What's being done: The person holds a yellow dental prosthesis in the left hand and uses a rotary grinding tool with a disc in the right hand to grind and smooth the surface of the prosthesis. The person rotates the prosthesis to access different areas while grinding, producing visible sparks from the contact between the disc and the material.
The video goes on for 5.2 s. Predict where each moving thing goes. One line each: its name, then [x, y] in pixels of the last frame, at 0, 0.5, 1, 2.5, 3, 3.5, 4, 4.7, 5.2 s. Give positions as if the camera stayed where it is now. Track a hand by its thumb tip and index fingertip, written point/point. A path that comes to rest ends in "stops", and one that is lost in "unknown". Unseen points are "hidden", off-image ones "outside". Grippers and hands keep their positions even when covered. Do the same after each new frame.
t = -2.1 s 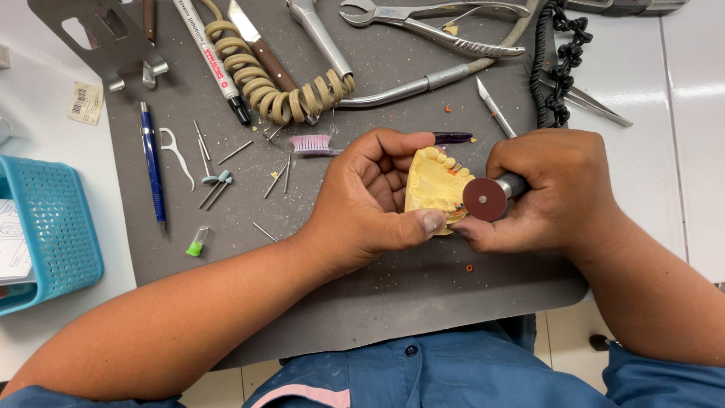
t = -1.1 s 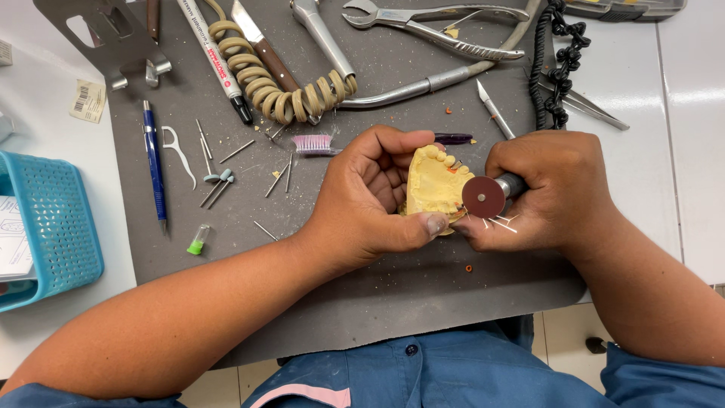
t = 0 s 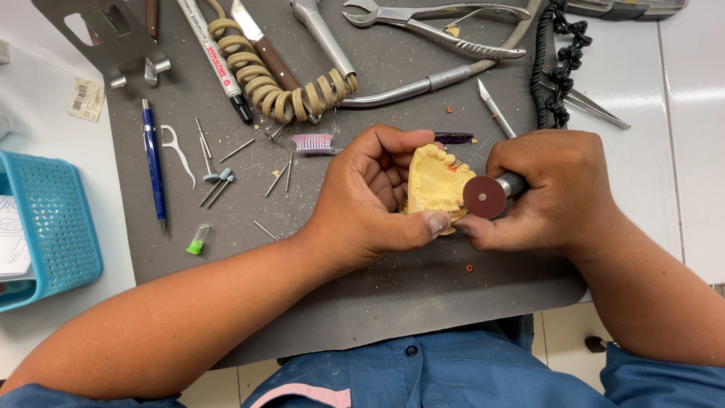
rotary grinder with red disc: [507, 186] [508, 187] [507, 186] [511, 182] [509, 182] [510, 183] [509, 183] [510, 182] [525, 187]
left hand: [435, 218]/[426, 143] [438, 220]/[428, 144] [438, 220]/[428, 142] [436, 214]/[424, 142] [438, 216]/[424, 142] [437, 216]/[425, 142] [438, 216]/[424, 142] [438, 215]/[425, 140] [432, 199]/[440, 148]

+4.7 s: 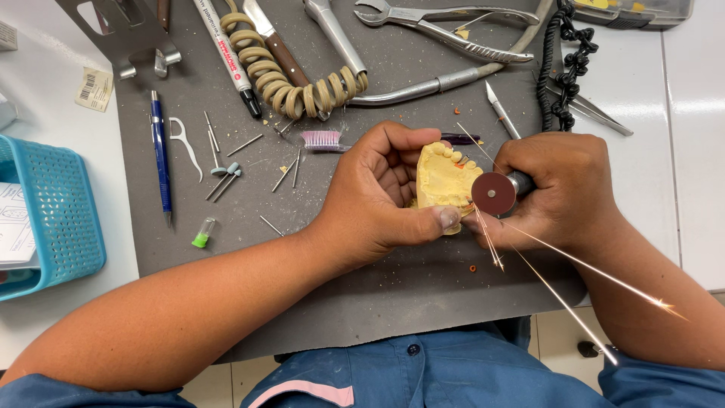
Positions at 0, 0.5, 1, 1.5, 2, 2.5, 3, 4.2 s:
yellow dental model with metal posts: [446, 182] [457, 190] [462, 189] [452, 189] [451, 187] stops
rotary grinder with red disc: [517, 184] [532, 188] [536, 190] [520, 188] stops
left hand: [447, 213]/[434, 140] [442, 198]/[449, 148] [452, 217]/[451, 153] [448, 218]/[438, 154] [452, 218]/[440, 149] [453, 221]/[443, 146] [453, 219]/[442, 145] [451, 213]/[442, 142]
right hand: [463, 215]/[508, 188] [464, 230]/[517, 195] [475, 230]/[527, 192] [468, 227]/[525, 190] [469, 222]/[521, 188] [467, 221]/[521, 188] [466, 222]/[521, 190] [466, 216]/[514, 188]

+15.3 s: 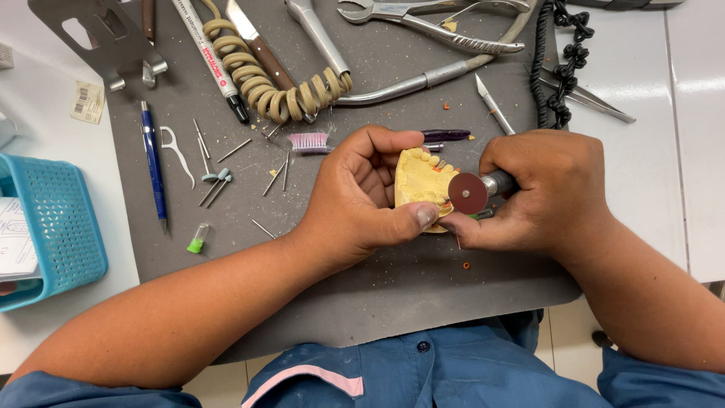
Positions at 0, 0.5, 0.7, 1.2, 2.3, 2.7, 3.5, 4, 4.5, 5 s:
yellow dental model with metal posts: [424, 181] [424, 181] [424, 181] [423, 180] [432, 166] [438, 173] [449, 181] [439, 176] [456, 206] [457, 220]
rotary grinder with red disc: [495, 184] [494, 182] [494, 182] [494, 182] [541, 183] [534, 207] [535, 226] [533, 178] [531, 196] [524, 213]
left hand: [426, 208]/[418, 144] [426, 212]/[418, 142] [427, 211]/[416, 141] [426, 209]/[416, 140] [389, 155]/[407, 159] [432, 209]/[423, 142] [460, 231]/[428, 144] [445, 223]/[433, 128] [453, 255]/[450, 165] [453, 270]/[456, 181]
right hand: [441, 214]/[499, 185] [445, 214]/[499, 185] [443, 211]/[499, 185] [443, 209]/[497, 186] [462, 199]/[490, 154] [465, 193]/[477, 169] [472, 206]/[477, 184] [470, 226]/[516, 180] [470, 248]/[523, 193] [471, 263]/[524, 211]

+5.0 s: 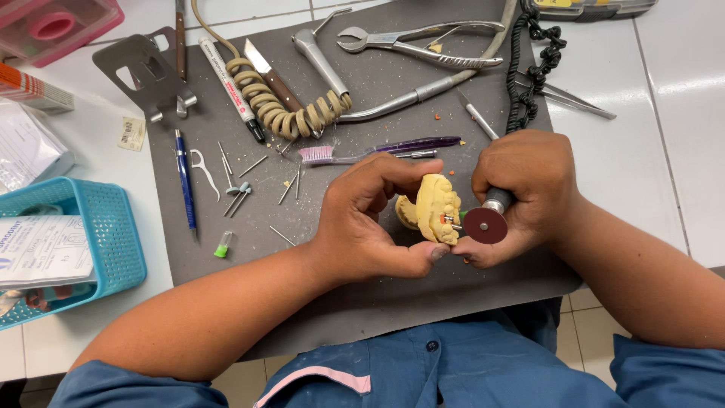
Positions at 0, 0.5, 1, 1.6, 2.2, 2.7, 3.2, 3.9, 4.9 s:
yellow dental model with metal posts: [437, 209] [441, 217] [444, 220] [453, 211] stops
left hand: [437, 254]/[433, 175] [435, 258]/[436, 182] [439, 258]/[439, 184] [452, 255]/[446, 176] [452, 257]/[445, 180] [454, 256]/[447, 180] [454, 257]/[447, 181] stops
right hand: [454, 247]/[498, 199] [452, 254]/[494, 204] [455, 255]/[495, 206] [457, 232]/[505, 198] stops

